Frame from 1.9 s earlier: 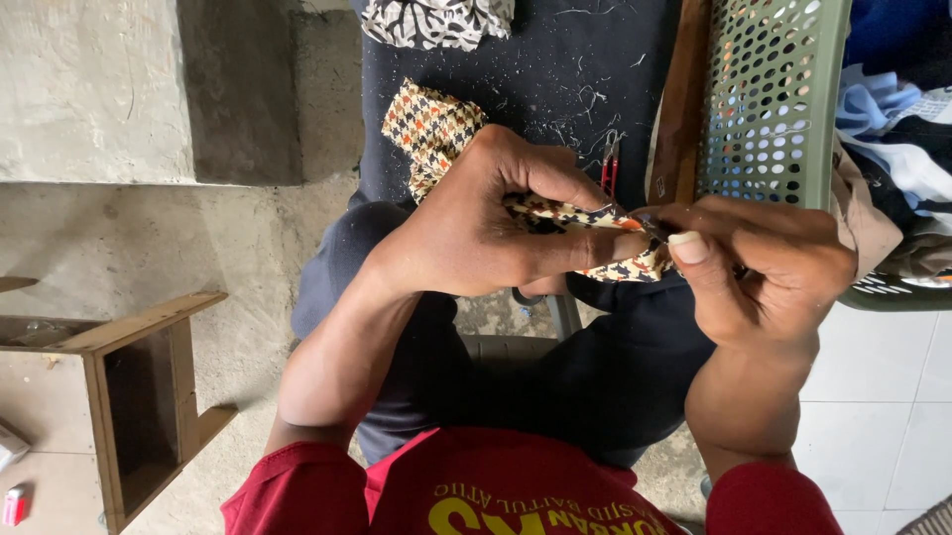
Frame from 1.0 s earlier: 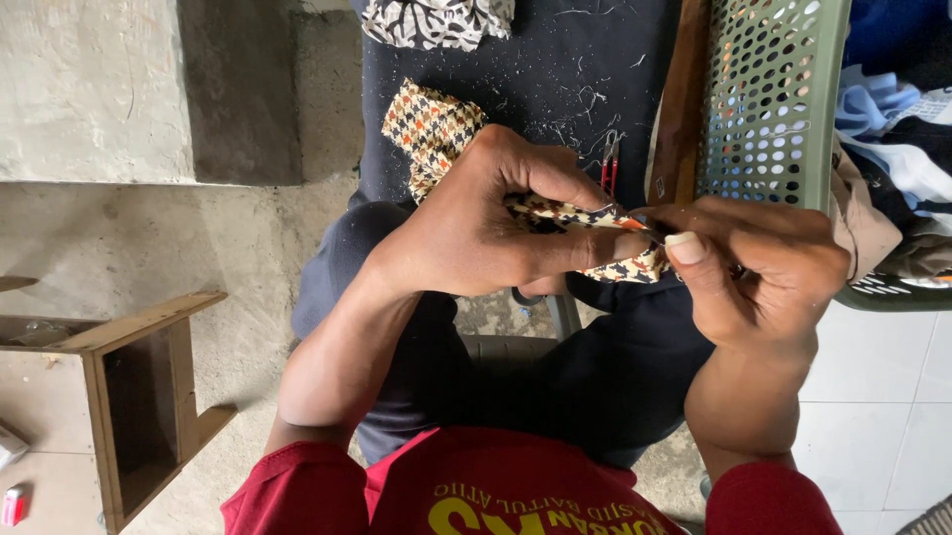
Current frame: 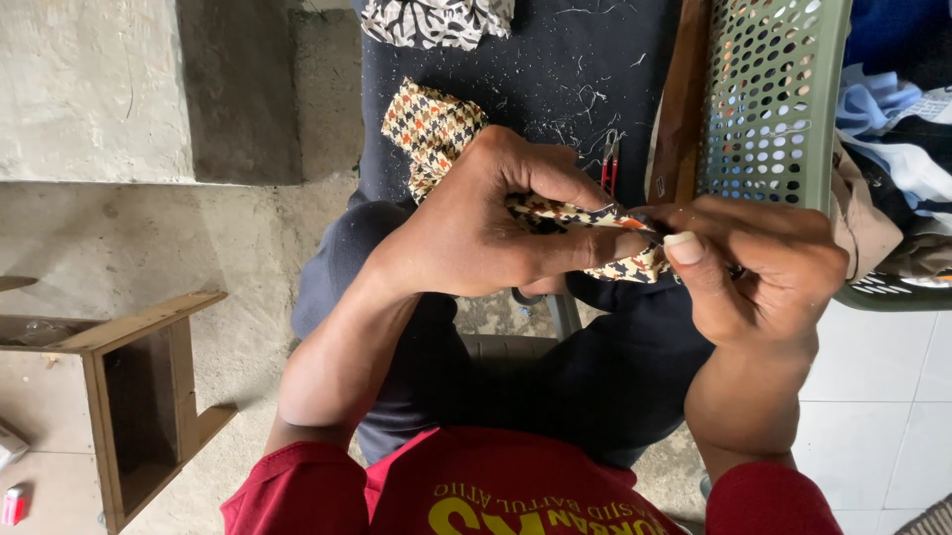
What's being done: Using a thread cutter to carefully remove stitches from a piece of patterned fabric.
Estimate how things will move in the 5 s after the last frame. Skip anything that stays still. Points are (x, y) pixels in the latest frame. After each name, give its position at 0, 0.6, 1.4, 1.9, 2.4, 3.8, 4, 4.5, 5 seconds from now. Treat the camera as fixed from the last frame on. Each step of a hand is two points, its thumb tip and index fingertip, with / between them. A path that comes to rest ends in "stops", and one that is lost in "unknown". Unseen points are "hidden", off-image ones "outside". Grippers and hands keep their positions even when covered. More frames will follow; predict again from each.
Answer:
cream houndstooth fabric strip: (595, 223) (568, 234) (574, 235) (574, 236) (575, 233) (585, 222) (587, 219) (610, 235) (612, 244)
dark metal thread cutter: (662, 233) (640, 241) (640, 243) (636, 243) (637, 241) (714, 240) (724, 239) (745, 236) (745, 226)
left hand: (632, 254)/(637, 246) (619, 267)/(633, 248) (616, 266)/(636, 246) (627, 268)/(638, 254) (625, 263)/(636, 247) (630, 253)/(625, 231) (618, 246)/(556, 221) (615, 235)/(580, 200) (617, 210)/(634, 129)
right hand: (676, 237)/(687, 259) (655, 254)/(645, 252) (656, 252)/(648, 252) (655, 250)/(645, 230) (655, 252)/(644, 246) (634, 254)/(662, 211) (642, 242)/(669, 225) (658, 231)/(688, 224) (674, 227)/(688, 217)

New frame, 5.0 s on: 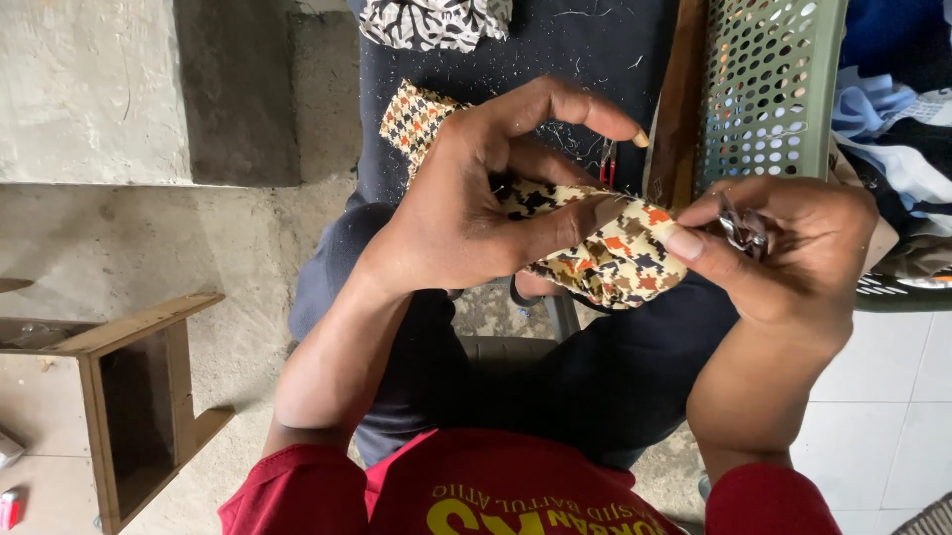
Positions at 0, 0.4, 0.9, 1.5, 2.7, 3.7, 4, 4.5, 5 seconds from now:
cream houndstooth fabric strip: (610, 245) (583, 230) (568, 236) (565, 240) (569, 244) (592, 227) (581, 231) (580, 226) (578, 239)
dark metal thread cutter: (742, 227) (683, 247) (648, 256) (643, 255) (637, 254) (709, 247) (706, 260) (730, 243) (663, 242)
left hand: (614, 212)/(631, 131) (622, 247)/(645, 154) (620, 262)/(651, 175) (626, 269)/(657, 184) (622, 278)/(659, 191) (600, 225)/(627, 154) (613, 241)/(652, 192) (618, 246)/(655, 180) (614, 261)/(641, 176)
right hand: (672, 228)/(685, 219) (721, 257)/(670, 219) (662, 266)/(638, 225) (661, 259)/(648, 248) (656, 266)/(644, 253) (649, 256)/(685, 200) (624, 250)/(646, 213) (666, 220)/(682, 214) (699, 252)/(683, 231)

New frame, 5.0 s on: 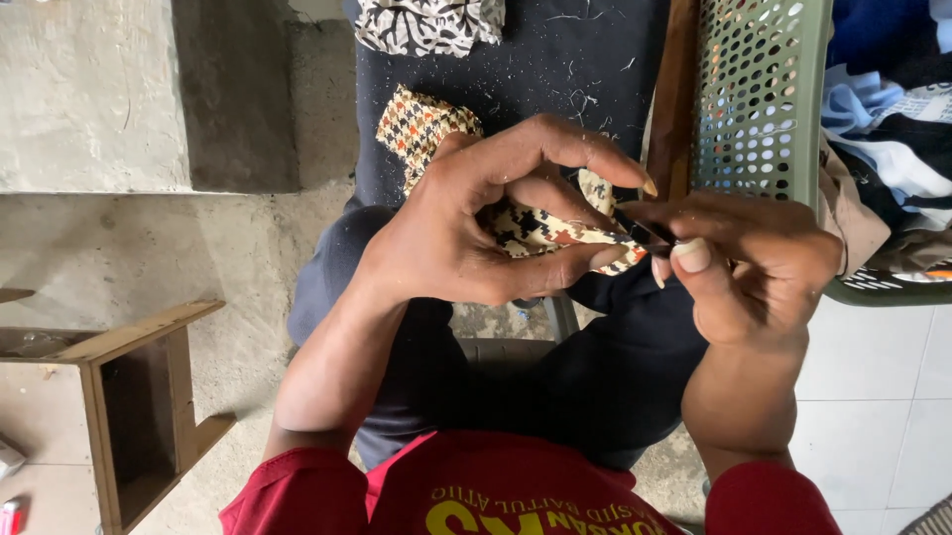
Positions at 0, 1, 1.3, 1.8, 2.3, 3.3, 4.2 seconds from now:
cream houndstooth fabric strip: (565, 235) (562, 239) (561, 239) (560, 243) (561, 242) (598, 246) (600, 248)
dark metal thread cutter: (652, 238) (641, 251) (637, 251) (693, 247) (684, 254) (738, 227) (750, 224)
left hand: (601, 256)/(624, 172) (599, 265)/(631, 194) (602, 264)/(634, 193) (586, 267)/(628, 212) (560, 202)/(565, 184) (590, 263)/(617, 217) (630, 248)/(630, 231)
right hand: (686, 246)/(672, 227) (664, 243)/(644, 251) (664, 253)/(678, 291) (637, 309)/(663, 249) (632, 318)/(629, 244) (672, 262)/(682, 225) (678, 242)/(700, 206)

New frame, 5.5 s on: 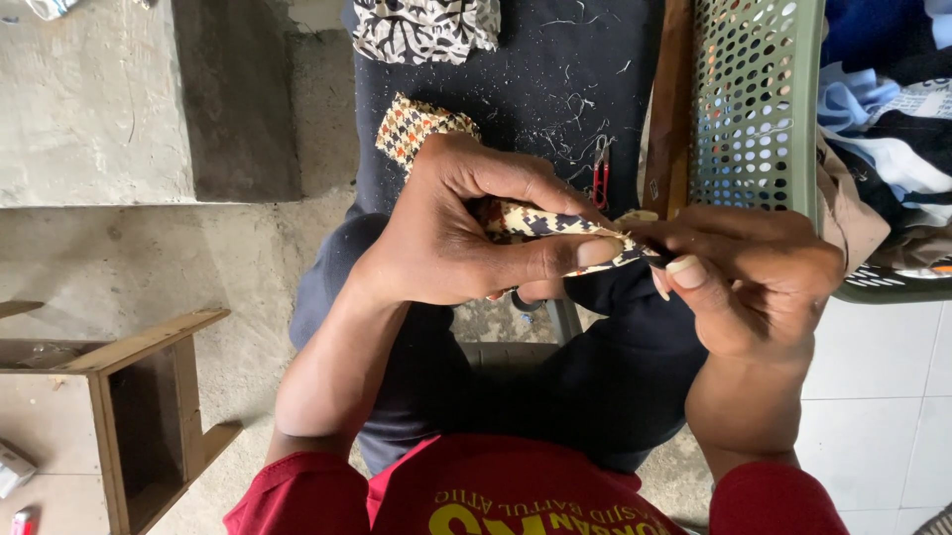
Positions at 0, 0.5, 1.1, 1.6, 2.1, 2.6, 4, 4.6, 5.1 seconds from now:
cream houndstooth fabric strip: (573, 227) (574, 227) (586, 228) (585, 234) (585, 236) (584, 234) (582, 248) (587, 237) (599, 242)
dark metal thread cutter: (663, 259) (663, 256) (680, 254) (677, 257) (672, 256) (671, 255) (644, 257) (715, 223) (731, 219)
left hand: (608, 263)/(611, 242) (616, 264)/(615, 239) (625, 250)/(633, 222) (625, 264)/(632, 232) (625, 261)/(632, 239) (617, 264)/(633, 238) (620, 274)/(634, 250) (619, 269)/(616, 250) (601, 215)/(599, 198)
right hand: (676, 267)/(661, 271) (675, 257)/(663, 283) (702, 244)/(679, 292) (699, 249)/(678, 288) (693, 245)/(675, 292) (689, 246)/(682, 290) (663, 266)/(645, 247) (667, 298)/(682, 224) (655, 224)/(680, 203)

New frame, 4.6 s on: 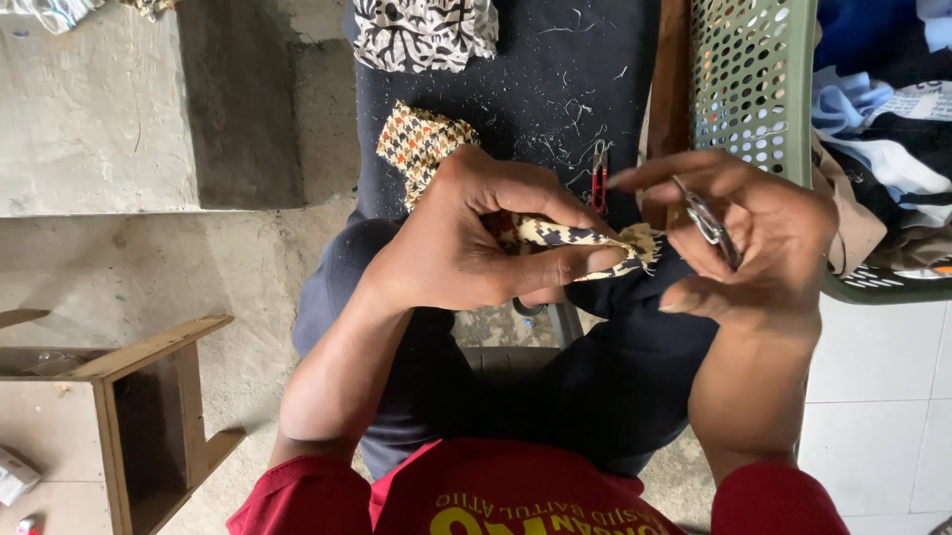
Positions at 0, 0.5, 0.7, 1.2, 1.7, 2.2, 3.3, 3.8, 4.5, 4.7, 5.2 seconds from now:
cream houndstooth fabric strip: (580, 238) (593, 244) (580, 228) (572, 215) (560, 211) (564, 222) (564, 221) (567, 232) (563, 236) stops
dark metal thread cutter: (707, 223) (724, 220) (713, 223) (703, 217) (686, 219) (650, 234) (648, 233) (637, 242) (631, 243) stops
left hand: (612, 269)/(608, 250) (593, 217)/(592, 200) (622, 264)/(577, 261) (608, 227)/(584, 248) (596, 225)/(570, 250) (604, 250)/(598, 256) (610, 245)/(606, 251) (611, 258)/(616, 251) (611, 264)/(612, 255) (609, 269)/(613, 255) (611, 268)/(604, 265)
right hand: (661, 297)/(674, 225) (649, 226)/(674, 205) (636, 235)/(660, 214) (632, 228)/(656, 204) (719, 229)/(692, 245) (671, 235)/(683, 268) (669, 224)/(691, 277) (656, 237)/(663, 257) (651, 244)/(654, 254) (646, 246)/(642, 244) (645, 252)/(640, 255)

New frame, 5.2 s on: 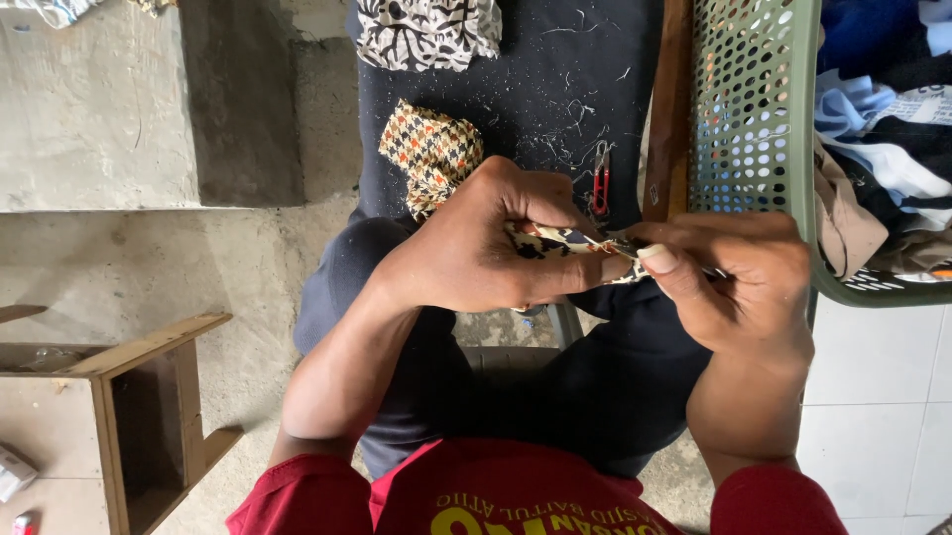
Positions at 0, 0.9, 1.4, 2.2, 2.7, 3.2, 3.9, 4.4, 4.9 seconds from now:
cream houndstooth fabric strip: (568, 241) (596, 265) (594, 271) (596, 272) (603, 268) (600, 270) (601, 268) (606, 258) (614, 235)
dark metal thread cutter: (631, 250) (640, 253) (627, 254) (626, 250) (637, 243) (623, 248) (620, 245) (697, 220) (733, 213)
left hand: (617, 270)/(610, 267) (615, 260)/(545, 294) (610, 261)/(540, 293) (614, 263)/(531, 289) (615, 261)/(543, 293) (613, 262)/(541, 294) (615, 259)/(536, 296) (614, 247)/(562, 295) (617, 207)/(568, 248)
right hand: (650, 254)/(645, 257) (663, 252)/(643, 242) (649, 262)/(637, 241) (643, 259)/(639, 244) (663, 247)/(641, 230) (638, 258)/(631, 237) (641, 251)/(641, 252) (692, 251)/(698, 198) (659, 210)/(687, 209)

